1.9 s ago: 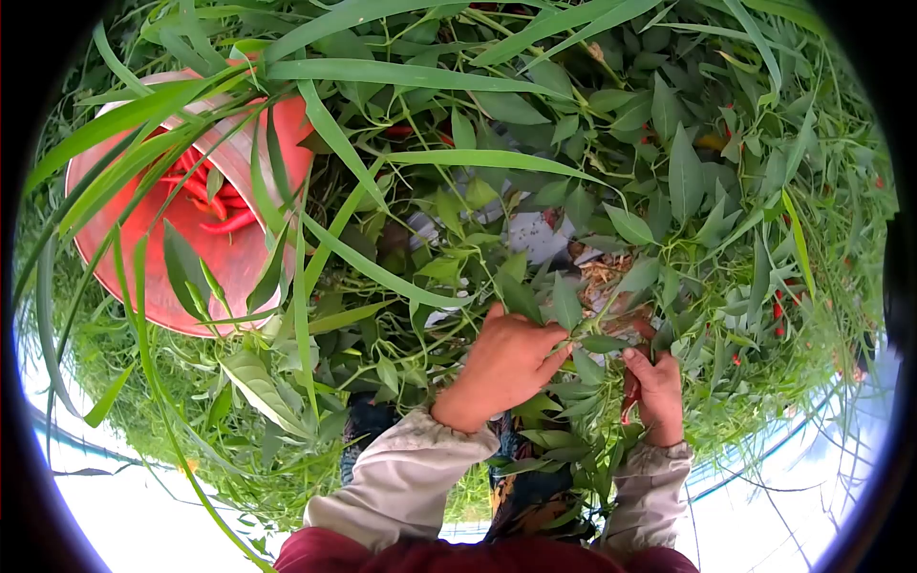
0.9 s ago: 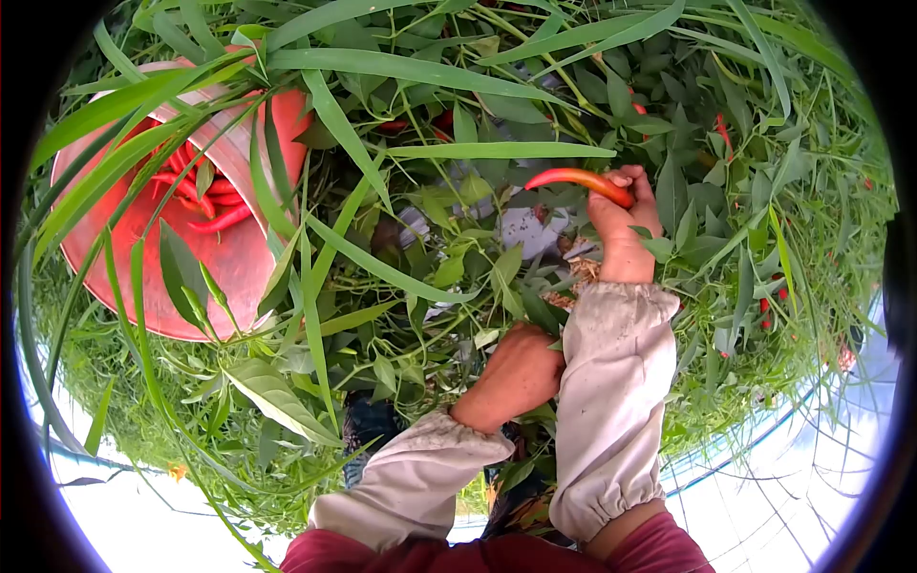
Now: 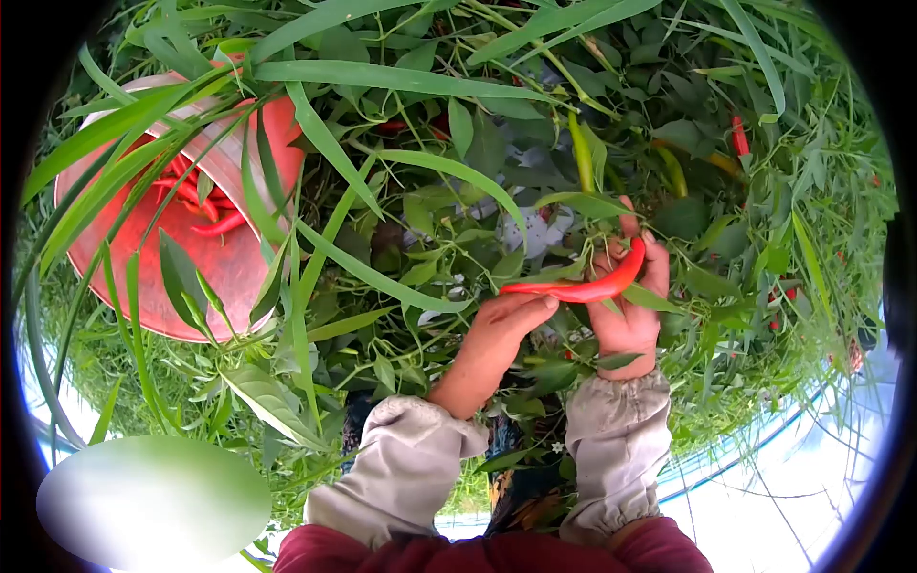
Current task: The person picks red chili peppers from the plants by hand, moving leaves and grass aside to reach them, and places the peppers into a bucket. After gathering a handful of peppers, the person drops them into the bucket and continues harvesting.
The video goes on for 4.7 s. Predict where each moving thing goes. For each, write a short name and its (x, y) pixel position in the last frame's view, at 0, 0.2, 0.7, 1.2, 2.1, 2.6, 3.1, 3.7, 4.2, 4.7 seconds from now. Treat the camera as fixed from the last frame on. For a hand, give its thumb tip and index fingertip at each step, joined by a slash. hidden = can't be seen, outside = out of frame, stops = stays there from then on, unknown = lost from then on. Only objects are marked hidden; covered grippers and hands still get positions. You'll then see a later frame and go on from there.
long curved red chili pepper: (590, 289) (584, 312) (550, 266) (461, 146) (471, 147) (448, 162) (497, 155) (234, 409) hidden hidden
leafy chili plant branch: (523, 279) (512, 287) (477, 251) (380, 276) (380, 254) (371, 261) (386, 252) (427, 224) (430, 222) (419, 201)
left hand: (554, 313)/(560, 292) (531, 305)/(536, 305) (453, 262)/(461, 248) (440, 286)/(436, 265) (426, 262)/(432, 240) (424, 265)/(429, 247) (441, 265)/(438, 257) (437, 260)/(431, 241) (430, 257)/(423, 238) (476, 240)/(442, 208)
right hand: (651, 236)/(629, 214) (635, 269)/(629, 230) (537, 200)/(520, 197) (364, 150)/(366, 137) (379, 124)/(381, 112) (358, 158)/(359, 161) (403, 154)/(400, 150) (285, 553)/(280, 528) (491, 130)/(492, 126) (423, 276)/(415, 249)

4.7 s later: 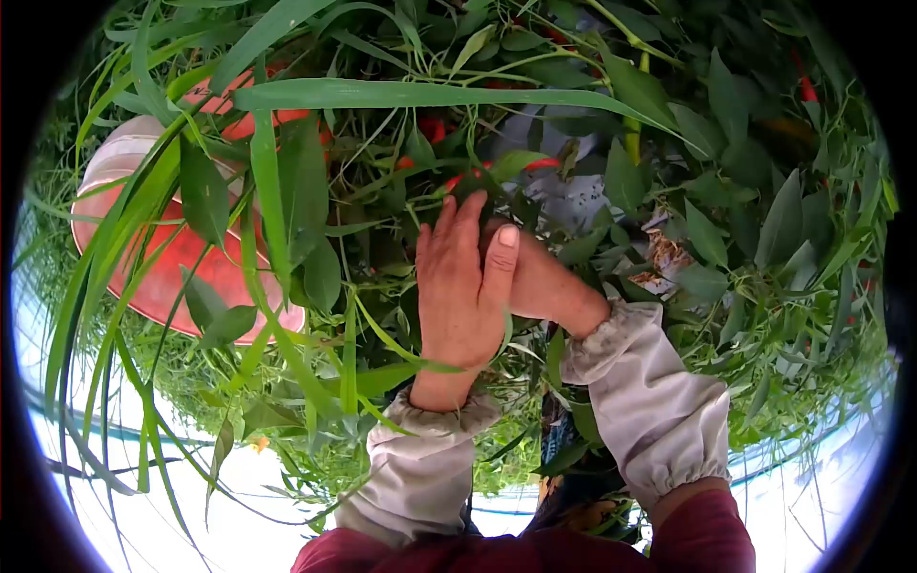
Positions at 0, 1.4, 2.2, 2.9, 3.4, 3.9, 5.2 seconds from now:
red chili pepper: (533, 166) (486, 180) (466, 118) (500, 128) (417, 207) (181, 560) hidden
leafy chili plant branch: (444, 193) (436, 239) (439, 234) (464, 233) (465, 239) (473, 232) (449, 250)
left hand: (514, 234)/(476, 196) (519, 279)/(489, 253) (518, 288)/(501, 262) (526, 285)/(500, 261) (531, 295)/(502, 269) (540, 293)/(505, 262) (527, 315)/(511, 294)
right hand: (464, 273)/(454, 243) (450, 137)/(451, 163) (421, 104)/(428, 119) (499, 69)/(509, 63) (524, 73)/(531, 62) (266, 478)/(249, 447) (400, 76)/(404, 64)

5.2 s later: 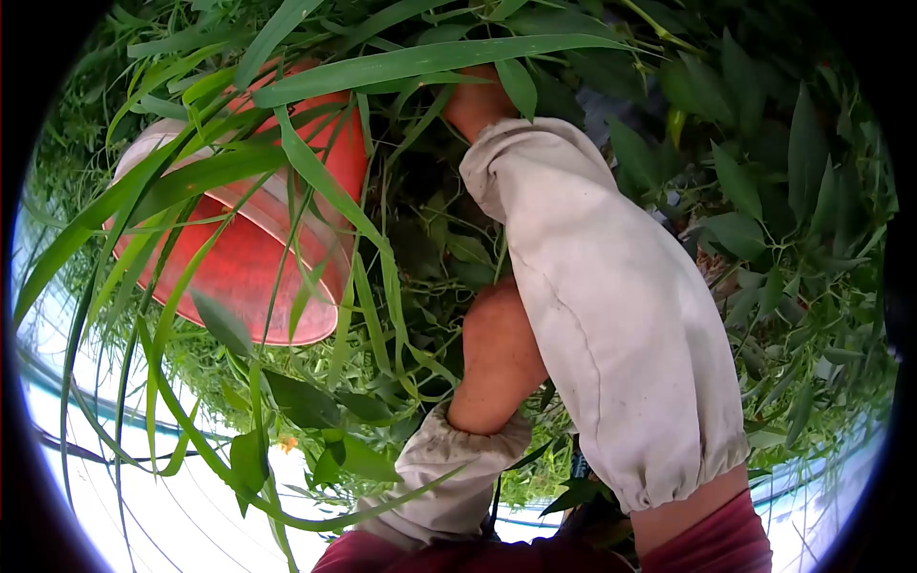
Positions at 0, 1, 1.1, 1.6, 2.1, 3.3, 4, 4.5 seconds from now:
handful of red chili peppers: hidden hidden hidden hidden (420, 113) hidden (599, 221) hidden
leafy chili plant branch: (480, 258) (480, 257) (470, 258) (441, 268) (446, 272) (488, 253) (498, 243) (532, 191)
left hand: (557, 325)/(542, 303) (393, 262)/(426, 279) (388, 261)/(420, 274) (409, 258)/(435, 270) (403, 255)/(427, 261) (415, 255)/(440, 266) (432, 250)/(453, 249) (494, 242)/(510, 197)
right hand: (429, 84)/(432, 72) (441, 96)/(454, 89) (431, 88)/(443, 80) (395, 74)/(410, 58) (428, 146)/(423, 111) (531, 81)/(525, 69) (576, 124)/(559, 123) (553, 283)/(554, 251)

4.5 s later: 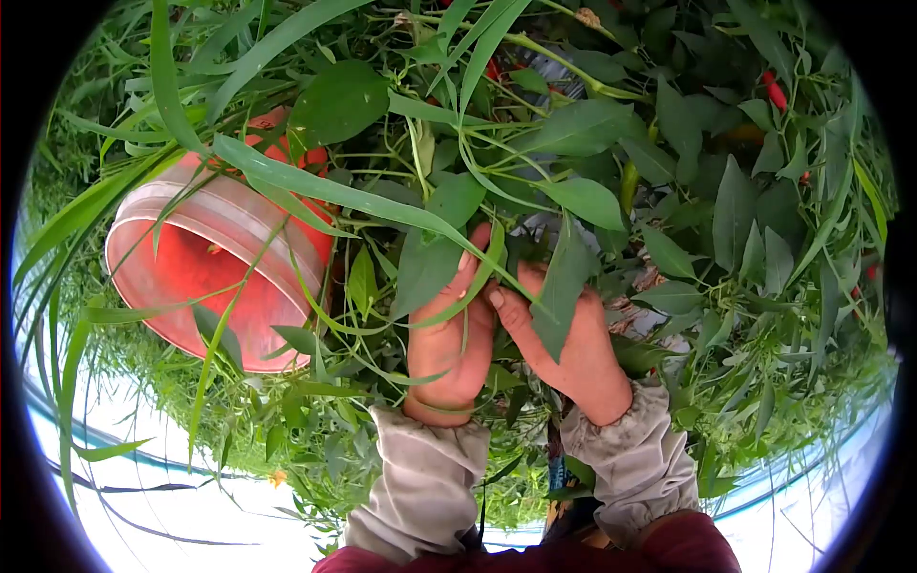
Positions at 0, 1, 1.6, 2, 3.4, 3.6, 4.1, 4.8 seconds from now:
handful of red chili peppers: hidden hidden (677, 404) hidden (614, 219) (598, 185) (552, 156) (582, 403)
leafy chili plant branch: (480, 215) (516, 300) (515, 298) (514, 287) (564, 297) (565, 294) (565, 287) (557, 281)
left hand: (445, 262)/(462, 221) (460, 261)/(491, 251) (494, 280)/(474, 253) (496, 293)/(472, 255) (528, 267)/(538, 250) (526, 262)/(539, 270) (516, 261)/(526, 286) (513, 260)/(522, 290)
right hand: (502, 298)/(502, 269) (546, 409)/(558, 368) (621, 389)/(644, 369) (569, 138)/(568, 132) (602, 294)/(594, 278) (608, 283)/(604, 264) (613, 171)/(610, 152) (480, 472)/(488, 457)

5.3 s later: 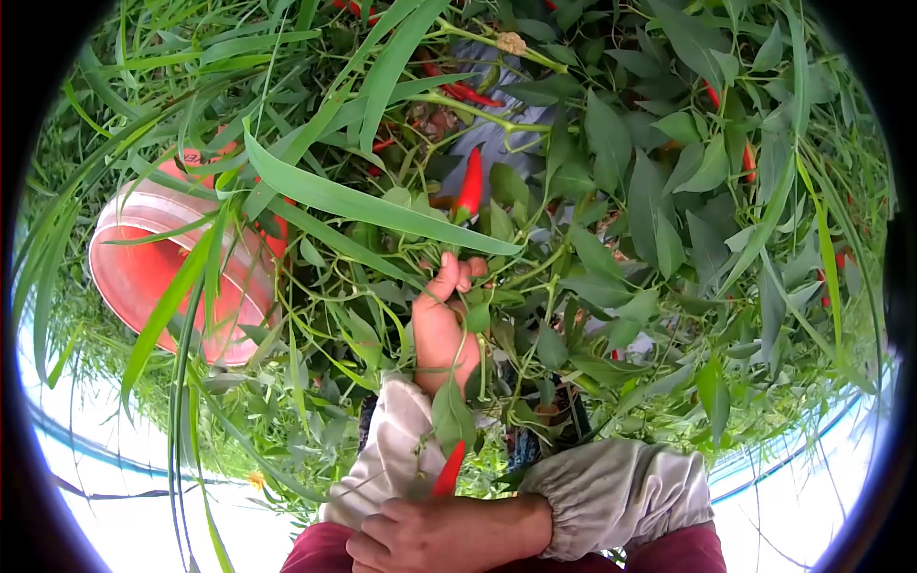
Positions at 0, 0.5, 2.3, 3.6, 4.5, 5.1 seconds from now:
handful of red chili peppers: (450, 473) (526, 267) hidden hidden hidden hidden
orange-red chili pepper: hidden hidden hidden (392, 153) (374, 116) (351, 156)
leafy chili plant branch: (494, 279) (469, 274) (453, 250) (408, 272) (383, 270) (383, 270)
left hand: (439, 256)/(455, 286) (446, 263)/(457, 277) (402, 258)/(413, 242) (277, 262)/(300, 234) (275, 270)/(316, 230) (277, 264)/(304, 233)
right hand: (382, 542)/(387, 526) (465, 180)/(474, 195) (417, 41)/(428, 33) (455, 292)/(427, 260) (314, 182)/(315, 176) (319, 271)/(314, 260)

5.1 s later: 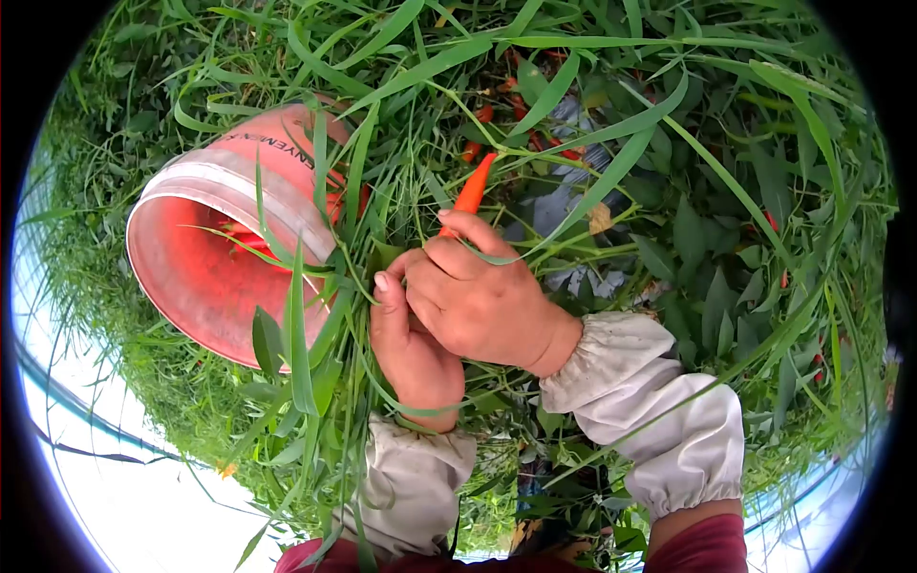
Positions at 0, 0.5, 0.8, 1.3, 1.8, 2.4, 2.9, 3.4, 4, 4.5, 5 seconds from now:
orange-red chili pepper: (470, 193) (600, 410) (604, 387) (609, 354) (611, 327) (539, 207) (484, 134) hidden hidden hidden hidden
leafy chili plant branch: (537, 251) (492, 274) (476, 276) (462, 273) (517, 287) (487, 311) (492, 306) (506, 296) (518, 296) (535, 284) (547, 289)
left hand: (371, 282)/(407, 257) (403, 277)/(436, 314) (387, 285)/(414, 310) (391, 290)/(416, 307) (427, 284)/(451, 274) (417, 287)/(443, 279) (414, 285)/(441, 278) (400, 281)/(440, 275) (419, 277)/(459, 264) (502, 288)/(509, 269) (505, 288)/(520, 282)
right hand: (428, 302)/(424, 290) (469, 370)/(479, 346) (466, 426)/(480, 423) (492, 188)/(499, 185) (518, 346)/(514, 331) (465, 170)/(478, 177) (482, 161)/(493, 150) (559, 142)/(547, 118) (561, 145)/(567, 138) (589, 306)/(581, 287) (603, 268)/(601, 251)

